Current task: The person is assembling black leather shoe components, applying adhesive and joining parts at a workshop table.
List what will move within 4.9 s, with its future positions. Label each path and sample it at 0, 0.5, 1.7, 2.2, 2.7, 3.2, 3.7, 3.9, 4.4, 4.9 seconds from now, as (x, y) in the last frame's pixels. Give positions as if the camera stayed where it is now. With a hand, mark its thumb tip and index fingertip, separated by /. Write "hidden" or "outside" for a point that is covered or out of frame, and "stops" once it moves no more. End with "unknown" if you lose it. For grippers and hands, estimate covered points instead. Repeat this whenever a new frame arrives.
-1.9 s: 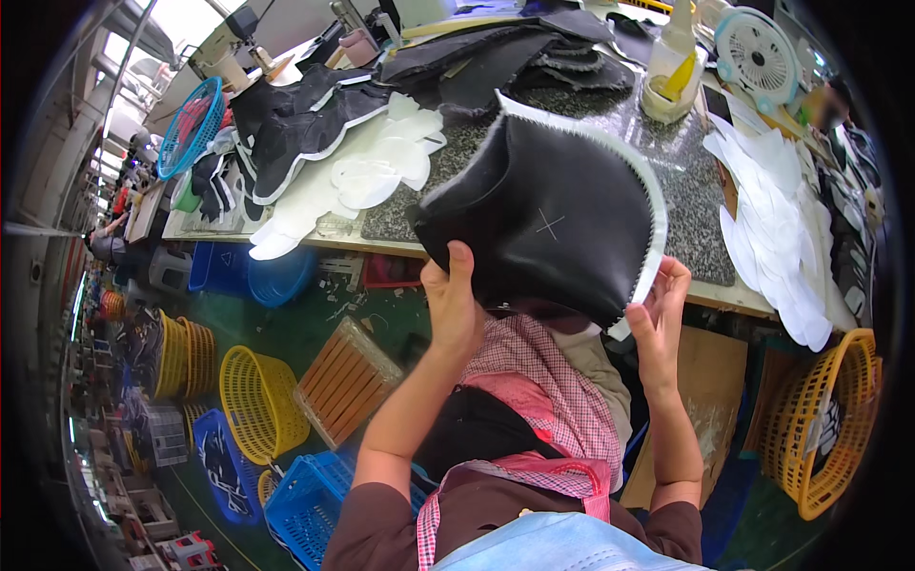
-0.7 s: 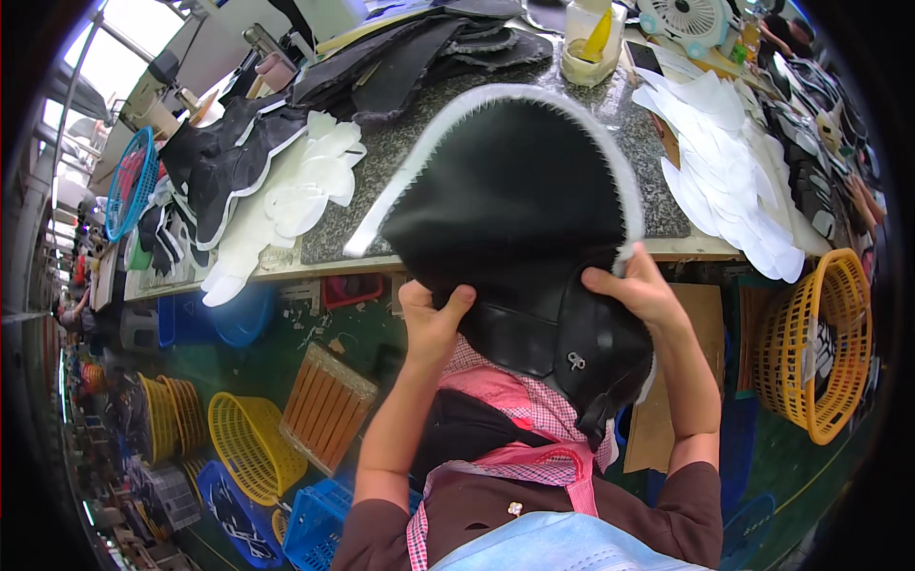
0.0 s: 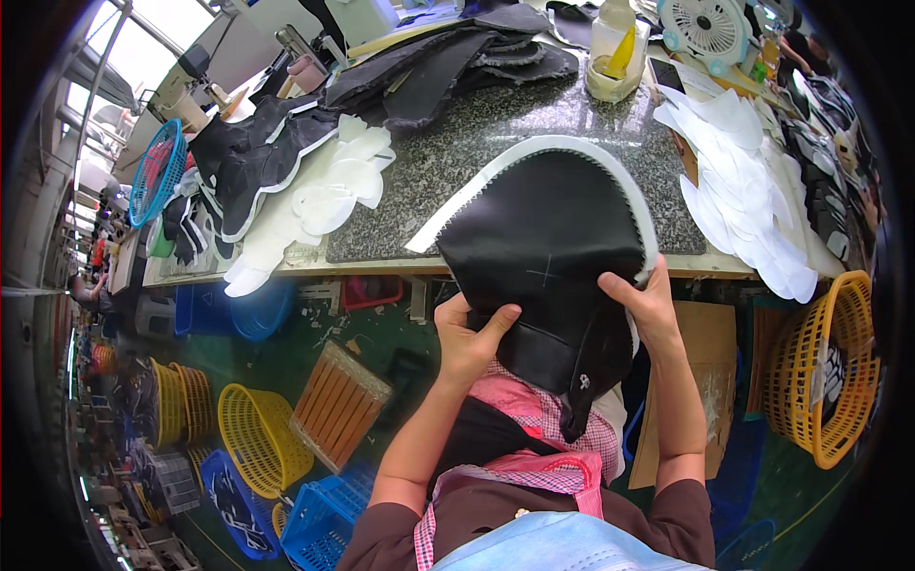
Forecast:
black leather shoe upper with fur lining: (546, 271) (522, 242) (507, 161) (508, 174) (513, 179) (512, 178) (506, 175) (509, 178) (489, 207) (500, 258)
left hand: (519, 306)/(511, 288) (489, 267)/(457, 234) (448, 201)/(464, 193) (528, 274)/(533, 213) (481, 172)/(495, 189) (544, 301)/(548, 227) (464, 249)/(490, 215) (418, 212)/(432, 181) (407, 256)/(409, 202) (443, 253)/(445, 238)
right hand: (599, 272)/(597, 258) (572, 263)/(580, 243) (577, 160)/(540, 161) (595, 239)/(580, 223) (566, 279)/(550, 265) (570, 283)/(553, 271) (570, 243)/(552, 223) (556, 197)/(545, 166) (552, 194)/(558, 187) (530, 230)/(534, 215)

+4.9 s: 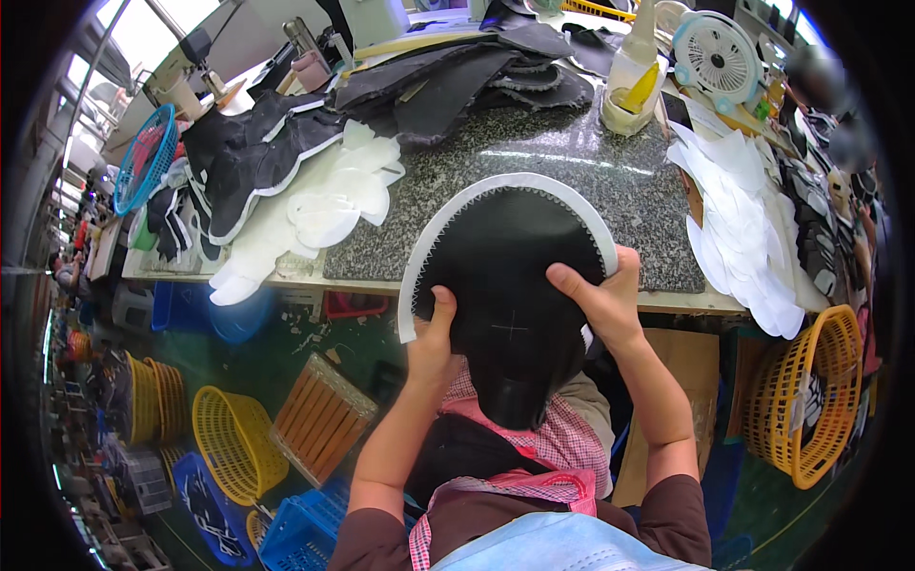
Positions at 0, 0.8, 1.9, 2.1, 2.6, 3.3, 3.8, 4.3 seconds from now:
black leather shoe upper with fur lining: (512, 293) (522, 271) (539, 298) (534, 298) (555, 277) (528, 267) (481, 243) (508, 257)
left hand: (452, 284)/(452, 265) (492, 252)/(474, 222) (544, 275)/(540, 257) (543, 270)/(538, 251) (540, 285)/(541, 255) (483, 227)/(468, 236) (425, 202)/(433, 192) (429, 222)/(472, 216)
right hand: (548, 269)/(550, 252) (585, 216)/(573, 211) (569, 238)/(566, 202) (590, 241)/(569, 224) (569, 216)/(571, 193) (538, 176)/(534, 152) (594, 173)/(611, 137) (545, 238)/(542, 242)

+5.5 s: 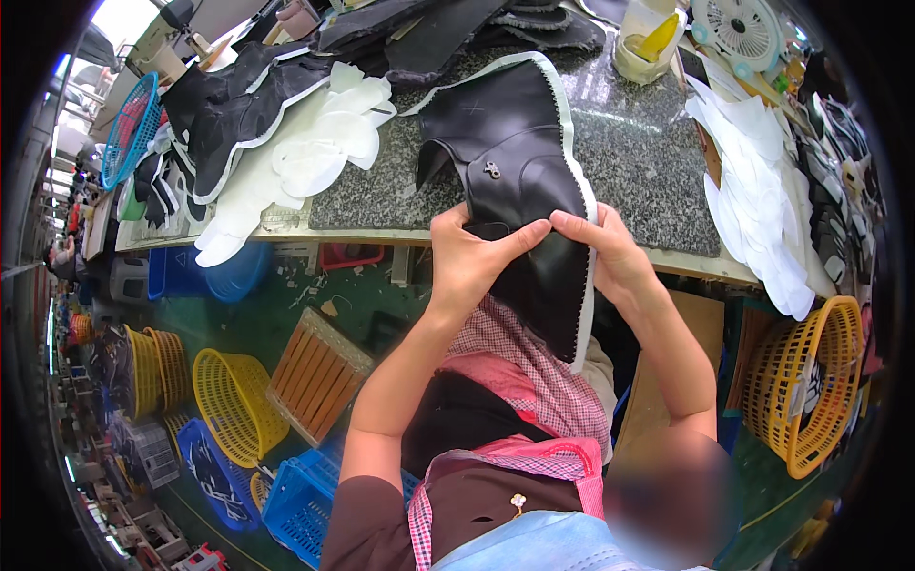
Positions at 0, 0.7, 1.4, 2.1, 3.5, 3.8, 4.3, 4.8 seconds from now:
black leather shoe upper with fur lining: (518, 186) (491, 218) (433, 208) (480, 237) (458, 224) (462, 223) (465, 215) (482, 218)
left hand: (542, 227)/(528, 211) (493, 227)/(486, 191) (436, 281)/(399, 209) (485, 282)/(473, 251) (450, 253)/(435, 230) (449, 234)/(444, 226) (462, 223)/(455, 222) (491, 237)/(483, 224)
right hand: (558, 218)/(546, 212) (535, 214)/(540, 165) (477, 263)/(523, 186) (514, 268)/(535, 253) (510, 246)/(527, 249) (520, 236)/(518, 227) (515, 233)/(525, 214) (518, 226)/(533, 219)

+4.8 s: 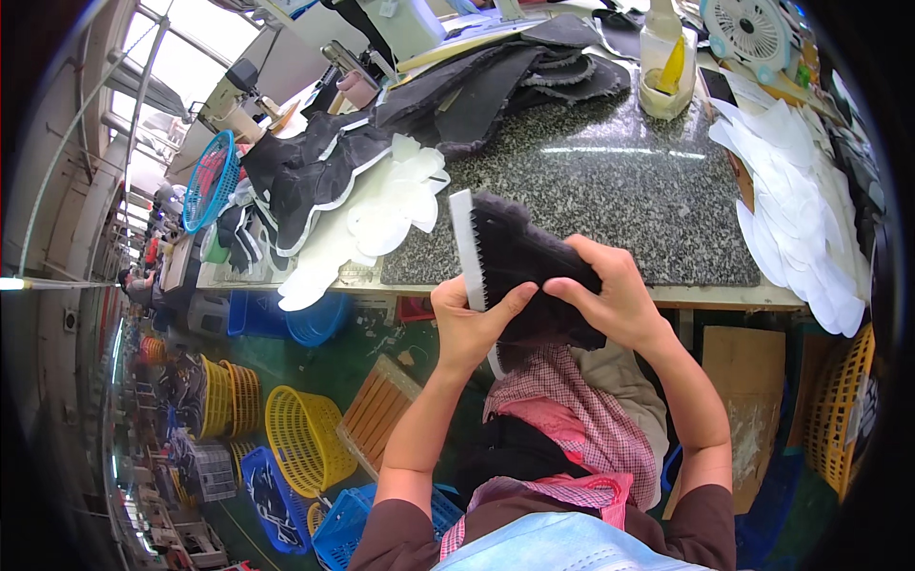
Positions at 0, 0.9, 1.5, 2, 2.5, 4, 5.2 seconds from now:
black leather shoe upper with fur lining: (522, 268) (566, 257) (571, 277) (524, 202) (537, 212) (560, 454) (359, 459)
left hand: (530, 285)/(524, 274) (573, 321)/(567, 294) (574, 321)/(570, 295) (566, 270)/(581, 254) (587, 290)/(598, 270) (527, 430)/(517, 416) (282, 477)/(300, 483)
right hand: (553, 273)/(568, 266) (577, 273)/(575, 258) (597, 223)/(582, 219) (658, 268)/(644, 257) (656, 291)/(633, 278) (556, 426)/(556, 411) (443, 288)/(447, 296)

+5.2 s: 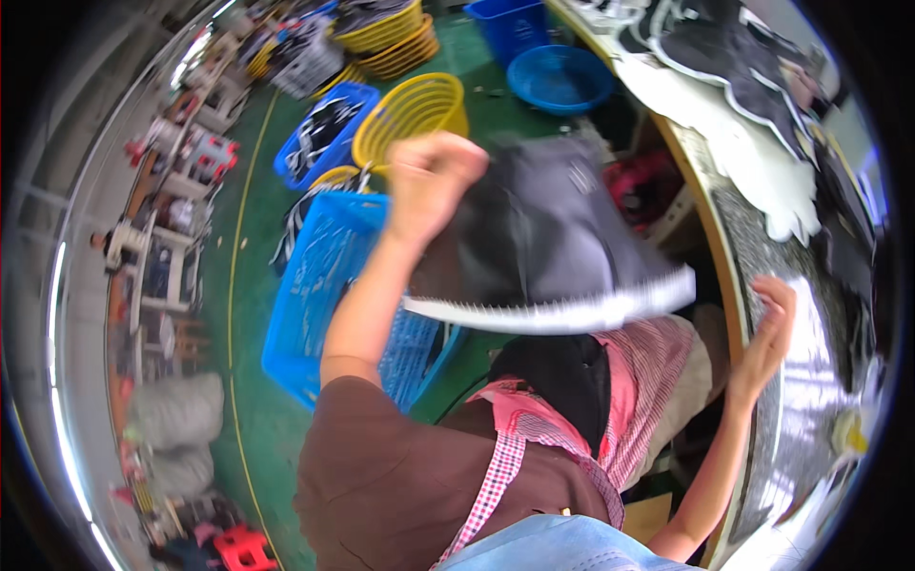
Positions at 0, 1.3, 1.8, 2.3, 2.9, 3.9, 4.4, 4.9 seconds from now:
black leather shoe upper with fur lining: (536, 236) (362, 285) (362, 285) (362, 285) hidden hidden hidden hidden
black leather shoe upper with white trim: (729, 64) (721, 61) (786, 95) hidden (746, 348) stops
left hand: (467, 151)/(464, 176) (708, 80)/(725, 80) unknown
right hand: (775, 297)/(749, 287) (778, 293)/(774, 298) (766, 283)/(765, 285) (766, 321)/(776, 302) (685, 466)/(699, 455) unknown

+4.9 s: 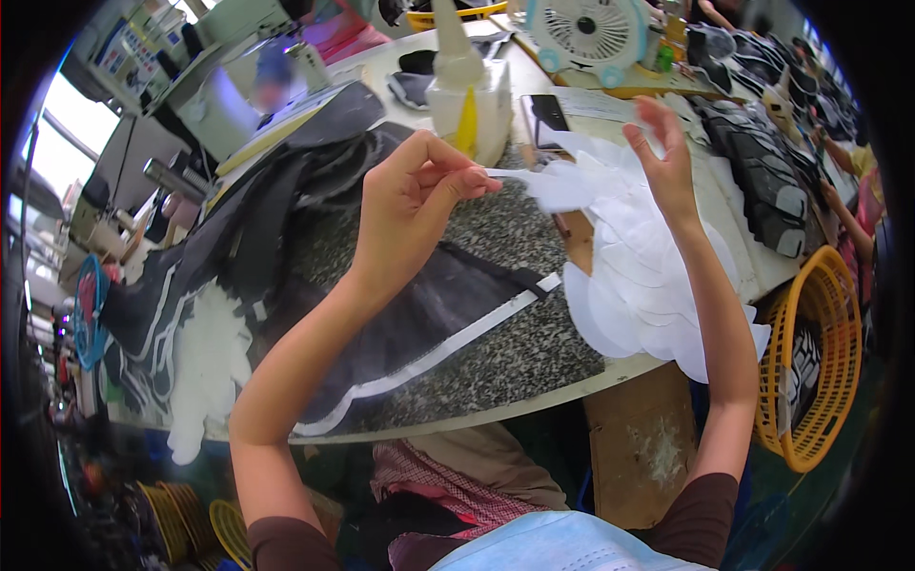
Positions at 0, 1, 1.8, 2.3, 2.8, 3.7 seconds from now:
black leather shoe upper with white trim: (400, 317) (412, 296) (405, 310) (394, 315) (381, 334) (358, 349)
white semicircular toe reinforcement piece: (543, 183) (284, 398) (281, 405) (286, 395) (302, 399) (271, 408)
yellow glue brush: (466, 123) (466, 123) (466, 123) (466, 123) (496, 117) (298, 364)
left hand: (475, 172)/(472, 174) (341, 442)/(328, 424) (304, 402)/(300, 380) (326, 392)/(302, 360) (352, 394)/(303, 347) (322, 431)/(310, 428)
right hand: (627, 124)/(626, 110) (316, 376)/(332, 371) (323, 382)/(344, 371) (353, 389)/(372, 380) (494, 98)/(515, 97) (289, 357)/(296, 353)

